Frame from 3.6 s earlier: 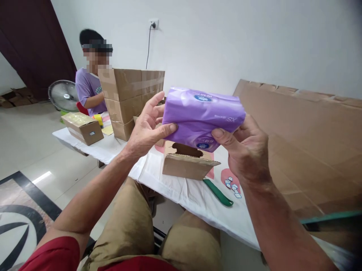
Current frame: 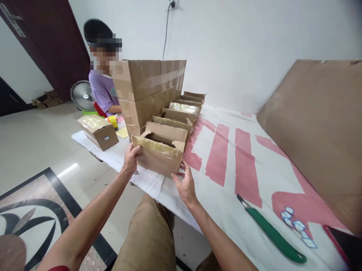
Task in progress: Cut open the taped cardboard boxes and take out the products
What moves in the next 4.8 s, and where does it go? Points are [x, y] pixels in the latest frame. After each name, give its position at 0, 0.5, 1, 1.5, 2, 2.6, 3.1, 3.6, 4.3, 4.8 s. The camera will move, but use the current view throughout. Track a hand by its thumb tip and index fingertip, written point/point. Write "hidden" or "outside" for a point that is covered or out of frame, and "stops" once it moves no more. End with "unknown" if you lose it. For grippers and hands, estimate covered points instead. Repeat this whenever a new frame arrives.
taped cardboard box: [98, 132] [98, 132] [98, 132] [98, 132] [98, 132] [98, 132] [98, 132] [98, 132] [129, 148] [123, 152]
small blue-edged white label: hidden hidden hidden [174, 201] [231, 238] [307, 218] [291, 215] hidden hidden hidden
left hand: [139, 145]/[140, 142] [144, 147]/[142, 144] [135, 173]/[136, 171] [177, 194]/[174, 196] [223, 237]/[213, 220] [203, 217]/[201, 213] [203, 220]/[202, 217] [213, 230]/[220, 226] [106, 140]/[102, 136] [100, 144]/[96, 144]
right hand: [173, 172]/[180, 158] [169, 169]/[177, 158] [179, 182]/[179, 176] [185, 202]/[181, 198] [235, 237]/[234, 244] [303, 215]/[311, 226] [293, 215]/[290, 213] unknown

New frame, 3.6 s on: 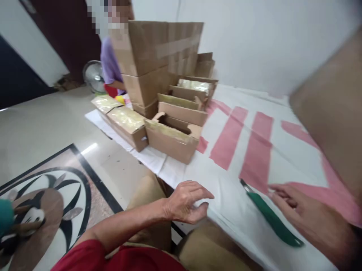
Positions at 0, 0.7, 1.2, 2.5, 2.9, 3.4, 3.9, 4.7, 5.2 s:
open cardboard box: [174, 134] [174, 134] [174, 134] [174, 134] [165, 129] [156, 126] [157, 124] [157, 123] [168, 110]
taped cardboard box: [129, 126] [122, 126] [117, 129] [200, 182] stops
left hand: [197, 198]/[204, 196] [103, 119]/[99, 115] [96, 122]/[94, 123] [147, 162]/[151, 158] [162, 148]/[156, 146] [155, 145]/[145, 138] [164, 145]/[146, 130] [161, 139]/[148, 127] [174, 125]/[165, 116]

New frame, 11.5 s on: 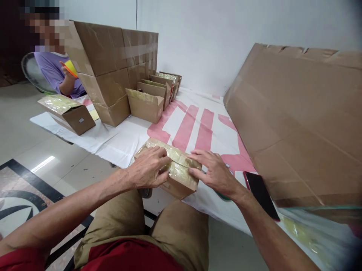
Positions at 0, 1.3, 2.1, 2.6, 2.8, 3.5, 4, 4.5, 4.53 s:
taped cardboard box: [171, 169] [178, 163] [173, 171] [174, 172] [175, 171] [177, 160] stops
pink wet wipes pack: hidden hidden [162, 162] [161, 162] [162, 160] [189, 149] [160, 133] [143, 96] [141, 97]
left hand: [165, 170]/[166, 169] [154, 159]/[166, 153] [149, 181]/[152, 180] [149, 184]/[152, 176] [137, 174]/[148, 171] [151, 172]/[144, 138] [140, 138]/[133, 107] [123, 94]/[123, 88] [122, 97]/[123, 92]
right hand: [192, 166]/[188, 159] [196, 146]/[191, 141] [170, 166]/[168, 163] [162, 167]/[159, 156] [159, 166]/[156, 152] [187, 151]/[184, 120] [182, 147]/[190, 101] [152, 102]/[162, 71] [148, 104]/[158, 76]

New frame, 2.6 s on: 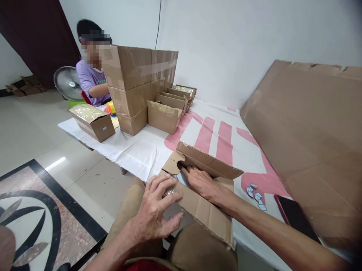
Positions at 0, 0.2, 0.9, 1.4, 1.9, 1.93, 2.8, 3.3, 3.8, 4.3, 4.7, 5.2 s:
taped cardboard box: [201, 192] [201, 191] [202, 178] [202, 178] [202, 178] [202, 178] [202, 178] [202, 178] [202, 178] [213, 175] [213, 174] [211, 180]
pink wet wipes pack: [182, 178] [185, 176] [232, 173] [205, 154] [185, 115] [181, 116] [158, 131] stops
left hand: [178, 206]/[181, 197] [163, 192]/[176, 190] [186, 194]/[180, 157] [187, 161]/[170, 125] [167, 114]/[159, 106] [163, 116]/[156, 109] [154, 132]/[146, 126] [155, 136]/[151, 126] [172, 182]/[172, 156] [182, 166]/[180, 152] [183, 165]/[178, 149] [182, 165]/[178, 152]
right hand: [183, 184]/[179, 171] [182, 183]/[177, 167] [232, 177]/[226, 142] [236, 175]/[236, 123] [195, 123]/[204, 92] [189, 123]/[196, 96] [162, 131]/[163, 127] [167, 126]/[168, 125] [243, 149]/[238, 149] [249, 171]/[247, 159] [241, 183]/[235, 179] [243, 176]/[240, 173]

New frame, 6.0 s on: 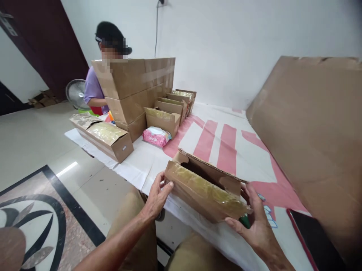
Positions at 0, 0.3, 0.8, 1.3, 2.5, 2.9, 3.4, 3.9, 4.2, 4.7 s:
taped cardboard box: [206, 187] [173, 160] [154, 142] [152, 140] [161, 126] stops
taped cardboard box: [111, 141] [111, 141] [111, 141] [111, 141] [111, 141] [111, 141] [111, 141] [110, 138] [144, 158] [189, 191]
left hand: [171, 180]/[170, 171] [148, 159]/[147, 153] [153, 164]/[142, 152] [159, 158]/[144, 148] [167, 140]/[155, 132] [165, 151]/[160, 139] [108, 152]/[101, 138] [91, 164]/[88, 153] [108, 164]/[106, 153] [162, 171]/[163, 159]
right hand: [226, 214]/[244, 183] [188, 177]/[203, 149] [165, 153]/[178, 132] [162, 155]/[172, 142] [170, 159]/[172, 150] [170, 157]/[172, 149] [143, 151]/[151, 138] [116, 147]/[120, 127] [157, 167]/[155, 144] [211, 222]/[210, 180]

